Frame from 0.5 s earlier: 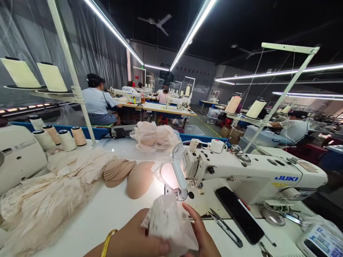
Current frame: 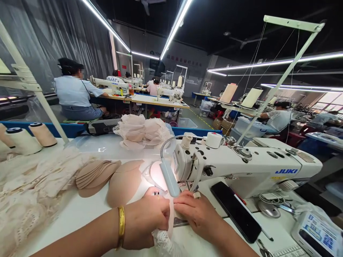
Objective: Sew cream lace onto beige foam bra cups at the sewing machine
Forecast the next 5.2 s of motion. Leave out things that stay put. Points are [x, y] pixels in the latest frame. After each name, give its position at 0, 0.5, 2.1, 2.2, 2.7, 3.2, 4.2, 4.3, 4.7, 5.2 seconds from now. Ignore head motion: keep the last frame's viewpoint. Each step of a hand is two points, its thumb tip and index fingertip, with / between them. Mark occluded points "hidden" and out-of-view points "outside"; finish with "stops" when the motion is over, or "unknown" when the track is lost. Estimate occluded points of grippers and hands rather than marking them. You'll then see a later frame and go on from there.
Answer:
lace-covered beige bra cup: [163, 223] [165, 222] [168, 209] [168, 209] [168, 196] [159, 192] [164, 193] stops
right hand: [183, 205]/[173, 211] [184, 204]/[174, 209] [185, 213]/[176, 219] [187, 211]/[176, 213] [190, 196]/[188, 208] [182, 215]/[171, 203] [182, 204]/[172, 200] [182, 203]/[172, 197] [182, 202]/[173, 193] [186, 197]/[182, 200]

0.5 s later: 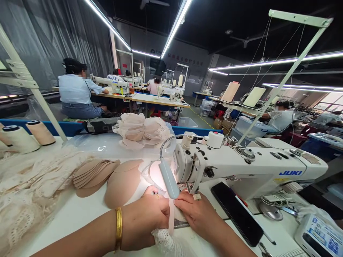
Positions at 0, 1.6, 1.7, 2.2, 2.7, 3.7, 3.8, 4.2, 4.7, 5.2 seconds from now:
lace-covered beige bra cup: [163, 223] [167, 209] [167, 209] [167, 196] [158, 192] [163, 193] stops
right hand: [184, 205]/[173, 209] [184, 214]/[175, 220] [187, 212]/[176, 214] [190, 196]/[188, 209] [181, 216]/[170, 204] [181, 205]/[172, 200] [181, 204]/[172, 197] [181, 202]/[173, 193] [185, 197]/[182, 201] [186, 199]/[180, 194]

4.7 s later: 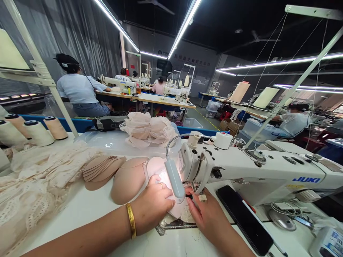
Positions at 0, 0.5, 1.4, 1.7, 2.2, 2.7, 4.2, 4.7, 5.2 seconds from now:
lace-covered beige bra cup: [166, 190] [166, 191] [162, 182] [163, 175] [155, 176] [153, 175] hidden hidden hidden
cream lace piece: hidden hidden hidden hidden hidden hidden outside [15, 193] outside
right hand: [190, 197]/[186, 200] [190, 199]/[184, 193] [187, 206]/[178, 205] [187, 206]/[181, 208] stops

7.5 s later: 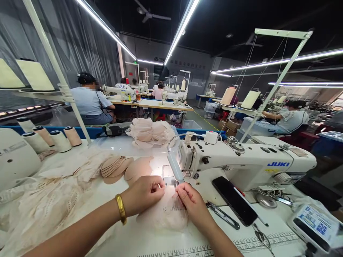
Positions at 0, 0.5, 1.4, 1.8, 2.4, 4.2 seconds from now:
beige foam bra cup: [160, 209] [163, 213] [159, 198] [165, 198] [166, 198] [165, 178]
cream lace piece: [170, 211] [169, 212] [163, 196] [160, 189] [161, 187] [162, 170]
left hand: [163, 190]/[160, 195] [164, 201]/[160, 200] [146, 170]/[150, 171] [164, 196]/[166, 203] [169, 196]/[170, 201] [171, 185]/[174, 188]
right hand: [178, 186]/[176, 195] [176, 199]/[176, 195] [177, 197]/[174, 208] [185, 196]/[177, 202] [185, 197]/[177, 203] [185, 197]/[176, 193]

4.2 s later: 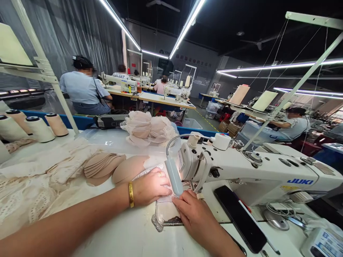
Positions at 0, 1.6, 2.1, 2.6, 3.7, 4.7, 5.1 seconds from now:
beige foam bra cup: [160, 182] [155, 244] [157, 241] [166, 237] [166, 211] [167, 222] [171, 235]
cream lace piece: [156, 175] [144, 235] [146, 234] [156, 225] [162, 223] [161, 236] [170, 244]
right hand: [182, 208]/[171, 202] [163, 253]/[172, 205] [165, 251]/[175, 204] [167, 251]/[179, 202] [186, 205]/[180, 211] [189, 194]/[190, 208] [189, 224]/[194, 237]

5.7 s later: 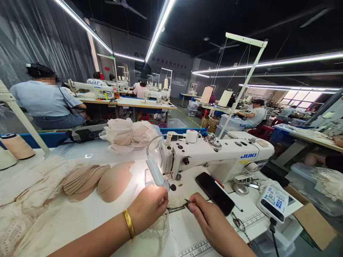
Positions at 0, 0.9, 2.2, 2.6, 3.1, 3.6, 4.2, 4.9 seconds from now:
beige foam bra cup: [156, 225] [156, 212] stops
cream lace piece: [150, 239] [154, 222] [155, 223] stops
dark metal thread snips: [189, 203] hidden [194, 196] stops
left hand: [161, 199]/[163, 204] [157, 186]/[158, 194] stops
right hand: [190, 203]/[192, 210] [166, 182]/[168, 186] [165, 185]/[167, 188] stops

